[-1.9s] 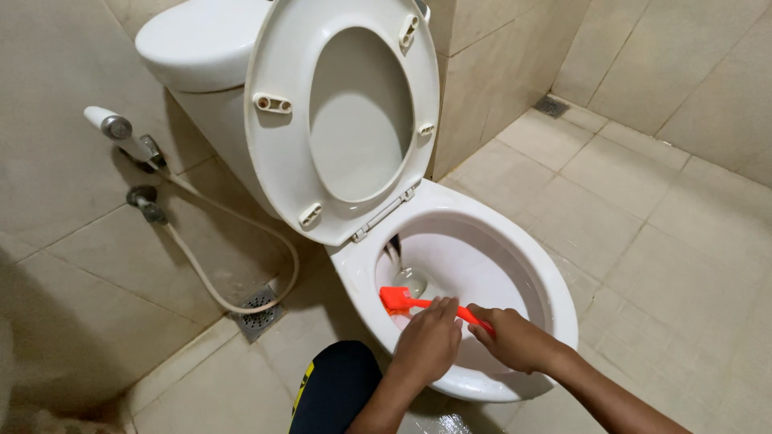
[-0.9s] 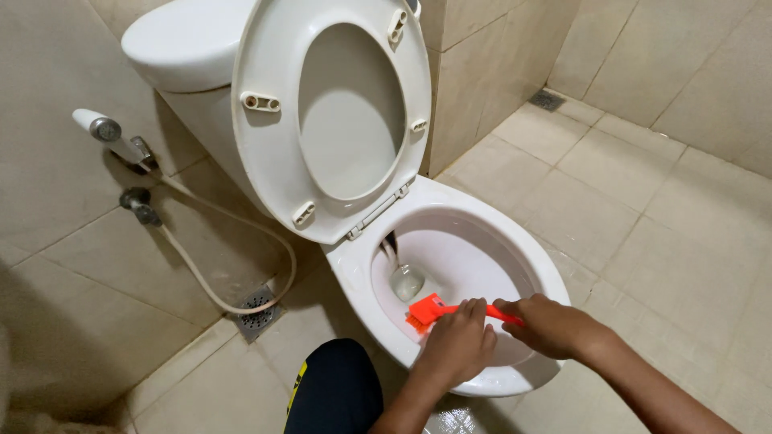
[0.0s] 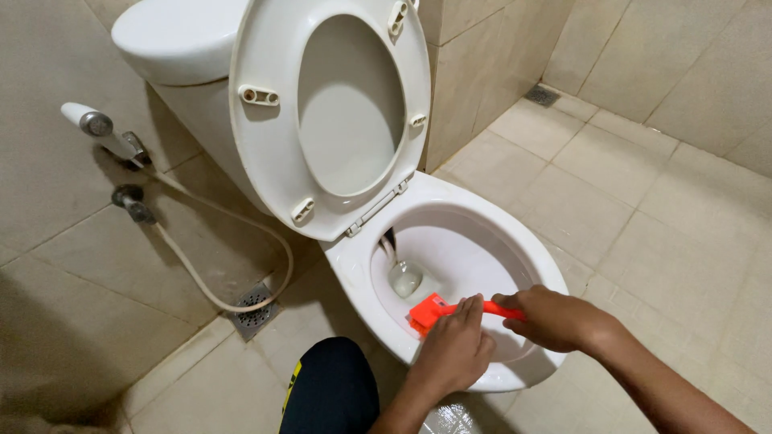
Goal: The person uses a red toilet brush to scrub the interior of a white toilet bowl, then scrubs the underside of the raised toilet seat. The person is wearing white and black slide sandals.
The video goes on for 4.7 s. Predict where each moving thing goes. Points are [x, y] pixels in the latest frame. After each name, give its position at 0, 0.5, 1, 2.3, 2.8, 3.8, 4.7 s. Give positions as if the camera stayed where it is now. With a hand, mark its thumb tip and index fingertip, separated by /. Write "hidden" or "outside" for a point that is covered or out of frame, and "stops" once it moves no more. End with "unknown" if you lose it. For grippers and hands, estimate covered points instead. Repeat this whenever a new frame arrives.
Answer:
red toilet brush: [485, 306] [506, 312] [485, 309] [503, 300] [488, 300] [487, 288] [490, 281]
left hand: [486, 335]/[473, 298] [502, 344]/[494, 304] [483, 337]/[472, 299] [502, 327]/[491, 290] [488, 317]/[472, 306] [483, 307]/[472, 279] [488, 297]/[477, 273]
right hand: [507, 324]/[496, 303] [533, 331]/[521, 312] [506, 328]/[499, 311] [529, 323]/[512, 299] [502, 314]/[493, 298] [500, 297]/[499, 294] [505, 289]/[501, 280]

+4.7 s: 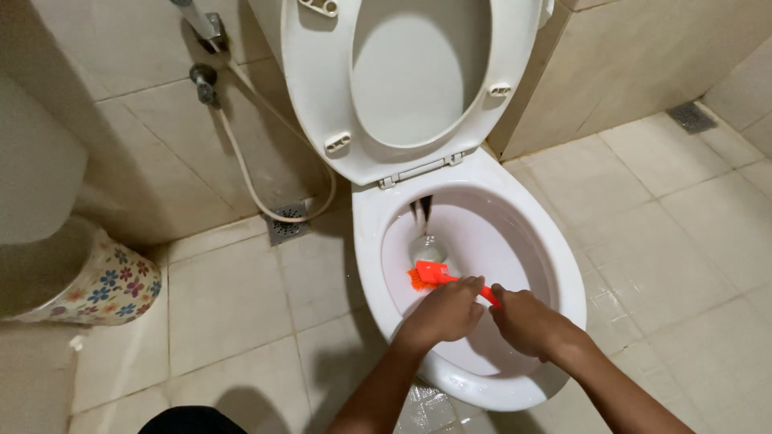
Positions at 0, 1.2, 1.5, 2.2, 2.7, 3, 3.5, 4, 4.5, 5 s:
red toilet brush: [485, 292] [493, 294] [466, 292] [482, 301] [470, 311] [480, 331] [450, 300] [465, 322] [473, 317] [517, 337]
left hand: [476, 307]/[479, 279] [490, 317]/[480, 280] [455, 314]/[463, 281] [467, 322]/[471, 285] [471, 328]/[456, 296] [475, 351]/[469, 325] [446, 309]/[440, 295] [460, 336]/[453, 328] [468, 329]/[463, 306] [516, 366]/[505, 331]
right hand: [492, 306]/[496, 296] [512, 314]/[504, 302] [494, 311]/[482, 302] [497, 322]/[497, 310] [477, 327]/[475, 306] [499, 358]/[487, 324] [453, 313]/[453, 309] [475, 339]/[474, 324] [486, 341]/[477, 313] [552, 362]/[525, 332]

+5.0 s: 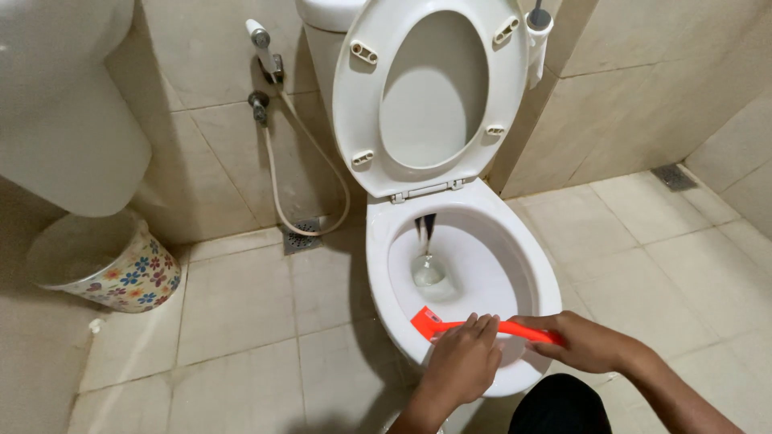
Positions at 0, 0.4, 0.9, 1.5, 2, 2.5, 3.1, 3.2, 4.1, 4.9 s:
red toilet brush: [503, 327] [484, 318] [494, 322] [498, 320] [484, 319] [513, 328] [469, 312] [472, 314] [457, 307] [453, 297]
left hand: [500, 349]/[493, 321] [484, 334]/[475, 314] [493, 338]/[483, 314] [493, 339]/[486, 312] [483, 340]/[474, 312] [510, 353]/[503, 322] [466, 319]/[460, 312] [467, 319]/[461, 316] [446, 307]/[442, 308] [447, 297]/[439, 295]
right hand: [531, 349]/[510, 326] [506, 338]/[494, 314] [515, 343]/[504, 317] [526, 346]/[515, 315] [522, 353]/[510, 334] [560, 357]/[546, 343] [493, 340]/[481, 310] [496, 341]/[481, 311] [467, 327]/[466, 309] [459, 315]/[457, 300]

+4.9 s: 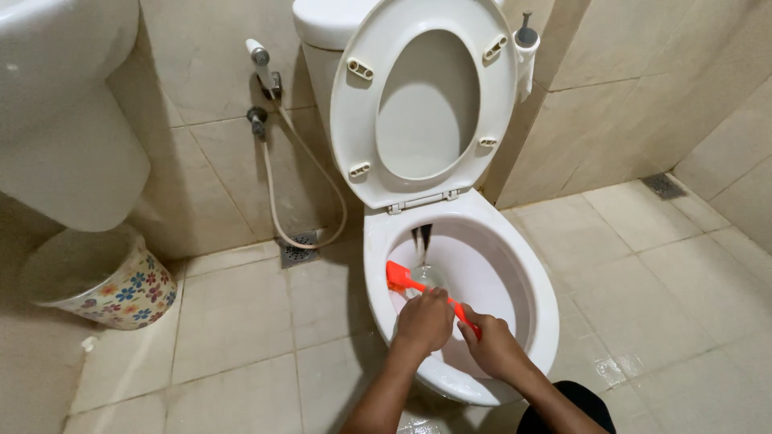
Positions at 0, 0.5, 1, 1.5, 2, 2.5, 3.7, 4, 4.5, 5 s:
red toilet brush: [455, 306] [485, 327] [463, 311] [471, 325] [462, 314] [455, 308] [450, 309] [444, 308] [430, 306] [430, 307]
left hand: [449, 306]/[441, 304] [486, 343]/[474, 325] [461, 315]/[450, 311] [472, 332]/[461, 327] [462, 323]/[452, 316] [451, 317]/[444, 313] [444, 314]/[444, 301] [439, 310]/[432, 309] [426, 312]/[426, 301] [423, 308]/[421, 306]
right hand: [461, 324]/[459, 308] [519, 354]/[498, 324] [477, 334]/[470, 311] [490, 349]/[481, 326] [477, 337]/[470, 314] [468, 331]/[466, 312] [460, 337]/[457, 309] [447, 333]/[450, 311] [433, 328]/[437, 307] [427, 329]/[436, 309]

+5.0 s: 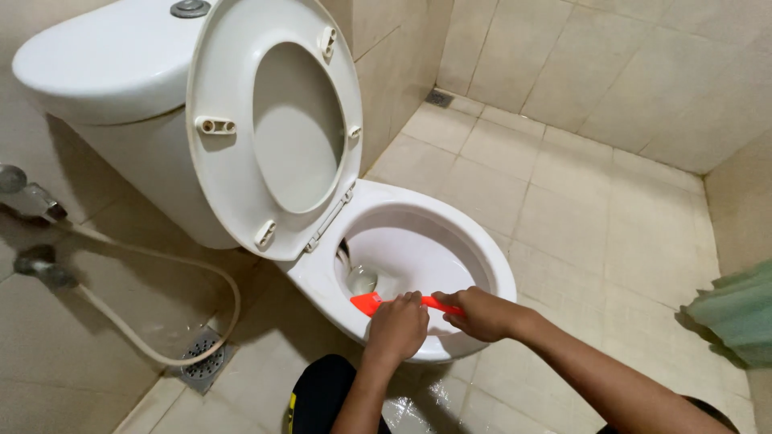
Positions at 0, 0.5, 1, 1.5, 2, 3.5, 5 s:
red toilet brush: [428, 301] [430, 301] [460, 290] [454, 286] [466, 280] [511, 265] [452, 287]
left hand: [425, 307]/[416, 307] [430, 311]/[418, 299] [463, 305]/[447, 286] [460, 302]/[441, 281] [468, 305]/[448, 274] [508, 293]/[495, 259] [451, 305]/[436, 285]
right hand: [447, 319]/[433, 299] [454, 315]/[434, 297] [490, 300]/[460, 287] [486, 294]/[456, 283] [496, 288]/[467, 278] [546, 276]/[519, 262] [482, 298]/[463, 281]

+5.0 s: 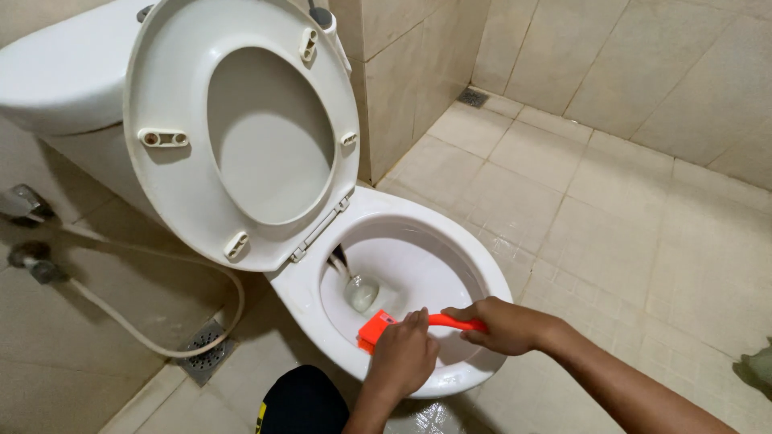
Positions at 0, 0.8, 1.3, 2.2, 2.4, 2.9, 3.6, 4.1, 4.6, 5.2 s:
red toilet brush: [435, 319] [471, 318] [456, 316] [492, 306] [479, 304] [477, 304] [490, 289] [476, 275] [500, 237] [433, 209]
left hand: [430, 340]/[421, 313] [457, 345]/[456, 313] [438, 344]/[440, 308] [479, 338]/[471, 296] [460, 331]/[456, 293] [463, 334]/[456, 294] [479, 314]/[472, 280] [465, 301]/[457, 261] [493, 262]/[484, 223] [426, 226]/[418, 197]
right hand: [465, 338]/[449, 314] [509, 331]/[483, 315] [501, 328]/[466, 310] [517, 314]/[506, 303] [498, 314]/[491, 307] [501, 313]/[493, 306] [514, 300]/[510, 295] [500, 289]/[492, 276] [529, 256]/[527, 241] [454, 222]/[451, 219]

